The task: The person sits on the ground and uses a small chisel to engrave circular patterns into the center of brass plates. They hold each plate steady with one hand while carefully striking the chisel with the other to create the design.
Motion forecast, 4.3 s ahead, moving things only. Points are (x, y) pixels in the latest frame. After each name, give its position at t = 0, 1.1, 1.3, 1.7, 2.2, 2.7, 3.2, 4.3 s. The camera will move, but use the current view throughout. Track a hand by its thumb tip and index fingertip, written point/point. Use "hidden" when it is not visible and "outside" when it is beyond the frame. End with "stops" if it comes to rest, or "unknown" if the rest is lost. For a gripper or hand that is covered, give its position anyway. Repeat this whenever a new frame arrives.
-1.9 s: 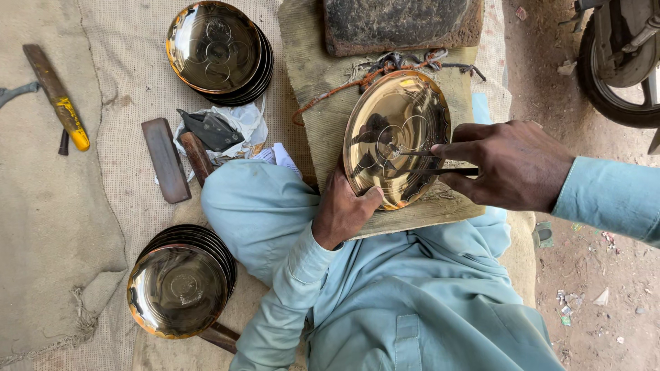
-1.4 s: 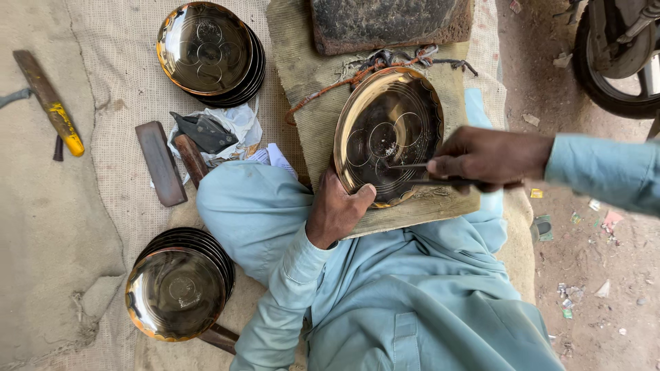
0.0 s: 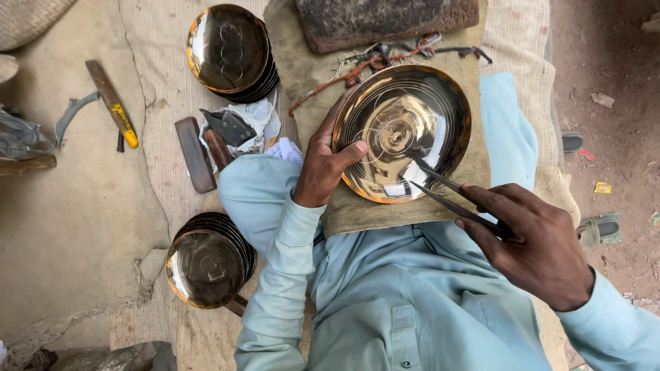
engraved brass plate: (401, 134) (399, 136) (398, 135) (396, 134) (396, 137) (392, 135) (382, 133) (388, 135)
two-pronged metal engraving compass: (466, 204) (434, 188) (422, 175) (448, 182) (444, 178) (425, 170) (392, 160) (387, 169)
left hand: (366, 149)/(354, 94) (364, 151)/(353, 96) (363, 151)/(352, 95) (364, 150)/(351, 95) (364, 151)/(354, 94) (363, 151)/(355, 92) (353, 148)/(352, 91) (357, 147)/(356, 91)
right hand: (463, 227)/(464, 190) (456, 207)/(439, 176) (458, 182)/(449, 171) (451, 197)/(446, 167) (451, 194)/(447, 165) (457, 190)/(430, 158) (425, 178)/(417, 162) (418, 197)/(414, 180)

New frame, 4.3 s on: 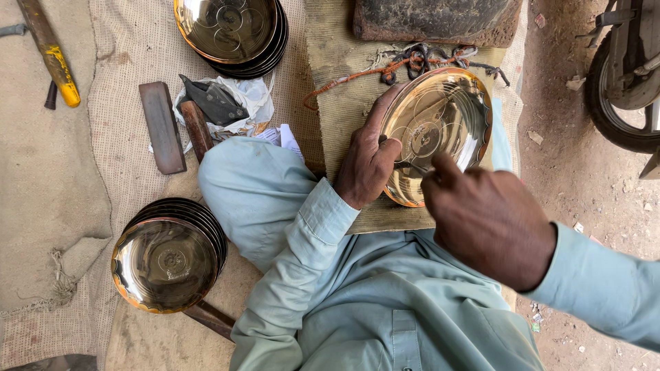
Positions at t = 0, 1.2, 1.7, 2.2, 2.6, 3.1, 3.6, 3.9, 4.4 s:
engraved brass plate: (434, 137) (437, 134) (439, 136) (421, 135) (217, 31) outside stops
engraved brass plate: (165, 265) (165, 265) (165, 265) (165, 265) (165, 265) (165, 265) (149, 273) (97, 285) (460, 140)
two-pronged metal engraving compass: (423, 172) (451, 175) (461, 174) (490, 186) (513, 196) (488, 206) (477, 199) (493, 185) (497, 214)
left hand: (392, 143)/(403, 84) (396, 140)/(408, 79) (395, 141)/(406, 83) (381, 118)/(377, 85) (186, 57)/(169, 46) (137, 174)/(93, 166) (101, 290)/(76, 297) (34, 314)/outside (394, 158)/(382, 120)
right hand: (457, 205)/(449, 187) (457, 188)/(470, 198) (461, 168)/(479, 181) (449, 175)/(460, 167) (502, 207)/(510, 185) (489, 221)/(490, 205) (479, 214)/(479, 196) (499, 208)/(493, 190) (490, 236)/(500, 202)

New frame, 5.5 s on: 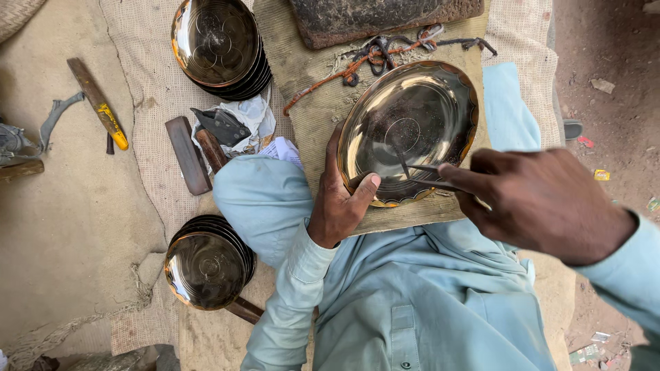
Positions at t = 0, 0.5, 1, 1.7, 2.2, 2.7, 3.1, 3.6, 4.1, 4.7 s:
engraved brass plate: (407, 134) (403, 136) (404, 139) (396, 134) (391, 135) (394, 133) (396, 132) (390, 133) (391, 135) (411, 118)
two-pronged metal engraving compass: (437, 178) (456, 184) (455, 182) (418, 160) (408, 169) (435, 164) (453, 153) (451, 183) (413, 154) (505, 171)
left hand: (375, 178)/(344, 123) (374, 179)/(348, 121) (375, 180)/(347, 121) (381, 187)/(350, 115) (381, 186)/(348, 115) (381, 185)/(351, 113) (382, 184)/(352, 111) (375, 184)/(349, 111) (377, 187)/(348, 117) (357, 67)/(337, 15)
right hand: (469, 201)/(447, 171) (457, 203)/(456, 170) (461, 206)/(457, 166) (435, 173)/(427, 158) (455, 209)/(429, 177) (479, 187)/(442, 168) (457, 178)/(444, 142) (435, 170)/(469, 210) (448, 158)/(450, 146) (500, 198)/(513, 160)

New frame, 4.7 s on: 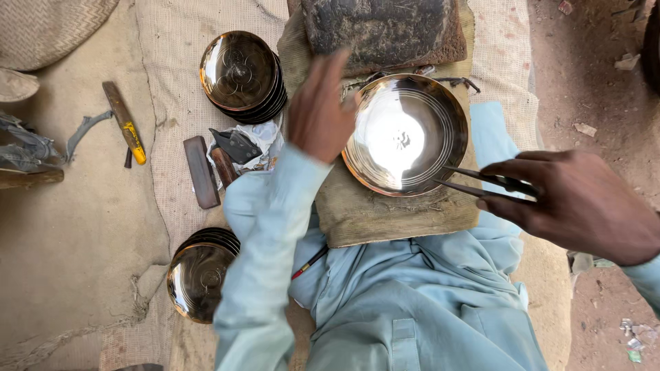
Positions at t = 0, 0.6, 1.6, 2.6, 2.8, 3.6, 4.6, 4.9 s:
engraved brass plate: (403, 135) (395, 146) (397, 154) (396, 154) (397, 155) (389, 149) stops
two-pronged metal engraving compass: (487, 185) (485, 212) (431, 210) (434, 195) (434, 196) (403, 174) (424, 187) (418, 172)
left hand: (359, 96)/(343, 55) (359, 135)/(354, 102) (361, 159)/(343, 124) (360, 162)/(344, 125) (361, 163)/(343, 125) (356, 175)/(346, 115) stops
right hand: (483, 208)/(494, 177) (479, 236)/(481, 194) (441, 233)/(431, 201) (441, 213)/(438, 183) (440, 213)/(438, 184) (423, 191)/(424, 176) (472, 221)/(466, 209) (440, 193)/(431, 173)

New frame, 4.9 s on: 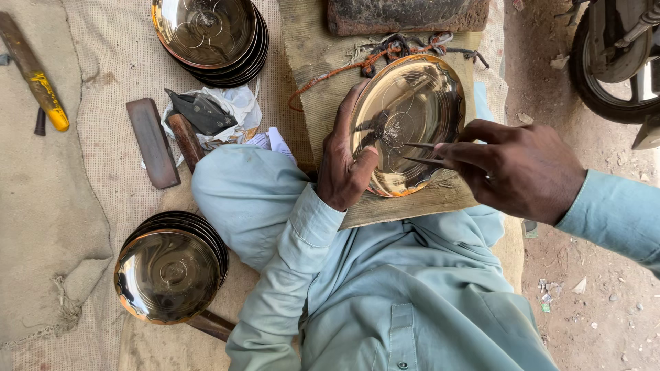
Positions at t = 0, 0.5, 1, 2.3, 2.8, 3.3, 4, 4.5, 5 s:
two-pronged metal engraving compass: (427, 154) (422, 167) (416, 150) (442, 198) (435, 193) (422, 164) (445, 176) (434, 170) (440, 150)
left hand: (369, 152)/(363, 78) (367, 153)/(360, 79) (369, 150)/(359, 79) (389, 182)/(382, 168) (386, 184)/(382, 166) (391, 172)/(382, 153) (390, 176)/(381, 154) (395, 188)/(387, 163) (407, 195)/(379, 129)
right hand: (451, 177)/(439, 156) (431, 178)/(457, 191) (428, 150)/(448, 146) (446, 219)/(445, 183) (443, 218)/(439, 181) (454, 176)/(434, 163) (448, 196)/(448, 162) (465, 201)/(430, 167) (452, 152)/(438, 146)

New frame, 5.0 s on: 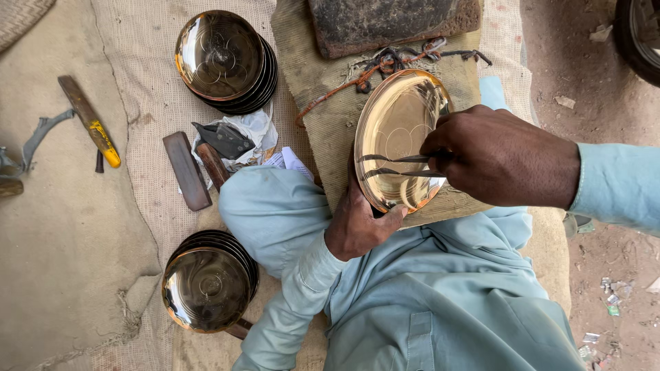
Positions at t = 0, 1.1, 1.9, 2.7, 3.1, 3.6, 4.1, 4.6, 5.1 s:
engraved brass plate: (403, 141) (405, 141) (394, 135) (390, 151) (409, 136) stops
two-pronged metal engraving compass: (424, 166) (447, 171) (416, 164) (513, 196) (482, 196) (453, 196) (452, 193) (431, 172) (458, 176)
left hand: (405, 210)/(371, 146) (403, 207)/(377, 144) (383, 197)/(380, 148) (342, 140)/(329, 124) (381, 154)/(359, 100) (377, 159)/(348, 111) stops
right hand: (434, 168)/(424, 161) (447, 194)/(436, 159) (447, 168)/(454, 157) (505, 219)/(494, 175) (483, 224)/(484, 184) (467, 223)/(457, 184) (467, 220)/(453, 183) (463, 182)/(462, 174) (465, 195)/(458, 162)

